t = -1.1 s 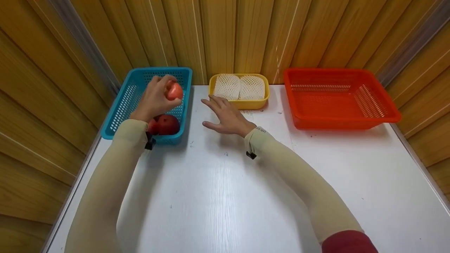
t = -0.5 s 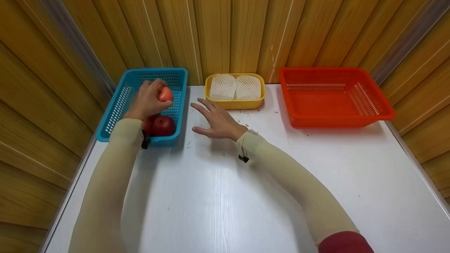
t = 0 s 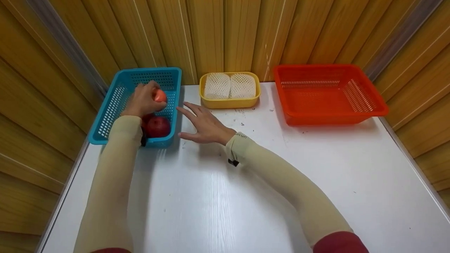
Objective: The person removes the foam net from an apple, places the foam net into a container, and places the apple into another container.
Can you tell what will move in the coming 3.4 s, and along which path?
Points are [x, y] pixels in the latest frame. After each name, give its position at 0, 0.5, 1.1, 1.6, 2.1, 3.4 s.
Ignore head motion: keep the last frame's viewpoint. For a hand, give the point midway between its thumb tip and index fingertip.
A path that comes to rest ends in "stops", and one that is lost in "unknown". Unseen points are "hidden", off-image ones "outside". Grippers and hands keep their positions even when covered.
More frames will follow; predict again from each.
light red apple: [158, 97] [162, 99] [163, 101] [166, 104] stops
left hand: [166, 100] [168, 100] [170, 102] [172, 108] stops
right hand: [181, 124] [174, 126] stops

